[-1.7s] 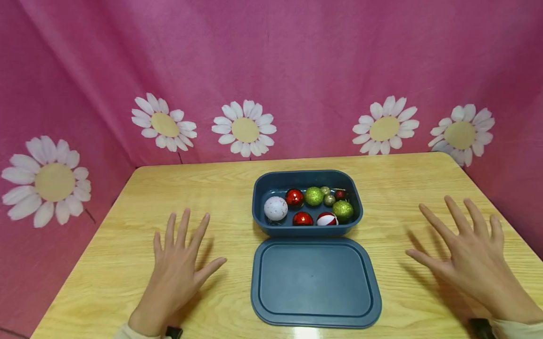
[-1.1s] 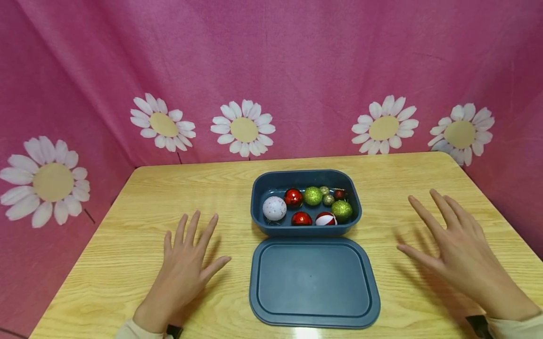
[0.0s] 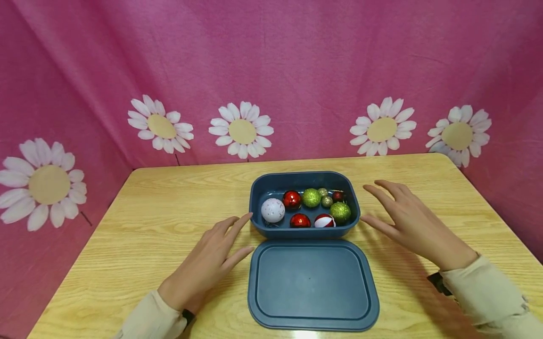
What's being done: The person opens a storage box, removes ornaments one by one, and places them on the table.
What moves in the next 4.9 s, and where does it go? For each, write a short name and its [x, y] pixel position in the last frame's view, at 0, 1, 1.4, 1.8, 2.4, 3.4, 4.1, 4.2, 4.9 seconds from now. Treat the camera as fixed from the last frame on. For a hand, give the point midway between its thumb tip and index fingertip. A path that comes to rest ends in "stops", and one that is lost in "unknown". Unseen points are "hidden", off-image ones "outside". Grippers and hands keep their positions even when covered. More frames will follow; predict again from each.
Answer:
large green glitter ornament: [340, 212] [339, 211] [337, 212] [337, 212] [338, 212] [341, 205] [353, 195] [355, 193] [366, 188]
left hand: [257, 228] [269, 222] [265, 218] stops
right hand: [362, 201] [335, 202] [332, 206] [332, 207] [332, 208] [334, 201] [344, 193] [347, 191] [359, 186]

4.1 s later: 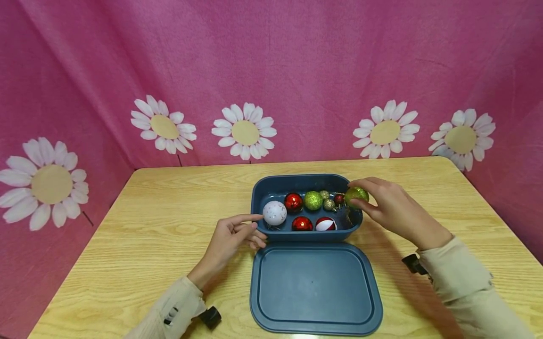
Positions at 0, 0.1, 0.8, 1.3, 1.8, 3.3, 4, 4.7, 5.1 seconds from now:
large green glitter ornament: [356, 198] [359, 196] [370, 190] [379, 192] [379, 197] [383, 204] stops
right hand: [348, 195] [351, 194] [363, 188] [371, 188] [372, 192] [374, 197] [347, 192] [331, 198] [326, 207]

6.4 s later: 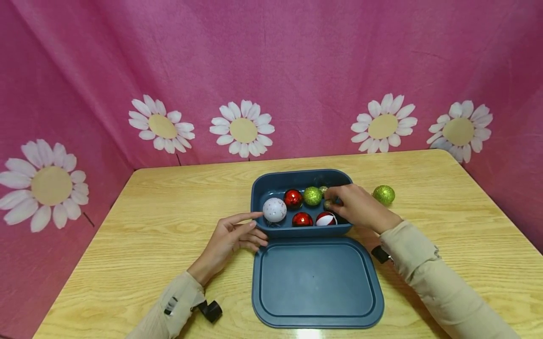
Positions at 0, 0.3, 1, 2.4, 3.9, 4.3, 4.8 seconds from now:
small gold ornament: [328, 203] [329, 203] [344, 195] [393, 183] [399, 200] stops
right hand: [325, 203] [326, 202] [342, 195] [389, 184] [397, 198] [400, 195] [397, 189]

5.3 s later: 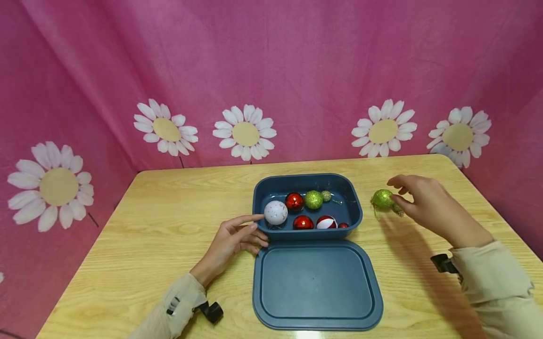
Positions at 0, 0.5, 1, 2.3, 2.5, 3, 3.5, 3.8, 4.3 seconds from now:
right hand: [387, 191] [378, 192] [339, 196] [321, 216] stops

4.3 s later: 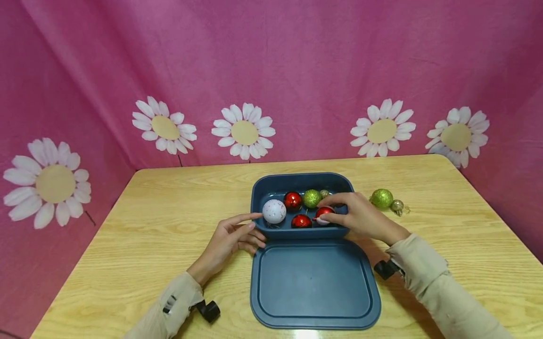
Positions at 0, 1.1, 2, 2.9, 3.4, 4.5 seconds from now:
red and white striped ornament: [325, 216] [354, 203] [392, 192] [419, 198] [418, 202] [414, 201]
right hand: [319, 211] [349, 203] [384, 189] [410, 194] [408, 197] [395, 186]

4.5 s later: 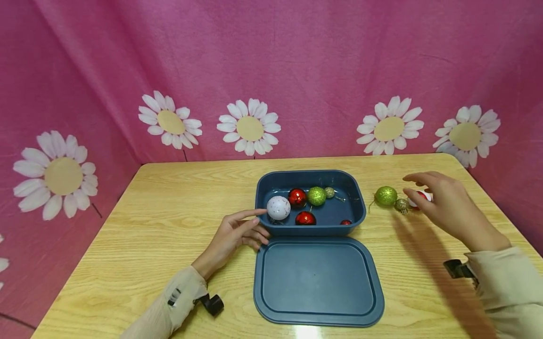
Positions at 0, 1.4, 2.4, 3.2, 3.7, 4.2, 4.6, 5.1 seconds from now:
small red ornament: [346, 223] [346, 223] hidden [343, 223] [348, 210] [353, 204] [355, 206] [377, 206]
right hand: [402, 185] [335, 203] [334, 220] [338, 219] [344, 206] [347, 203] [351, 206] [371, 204]

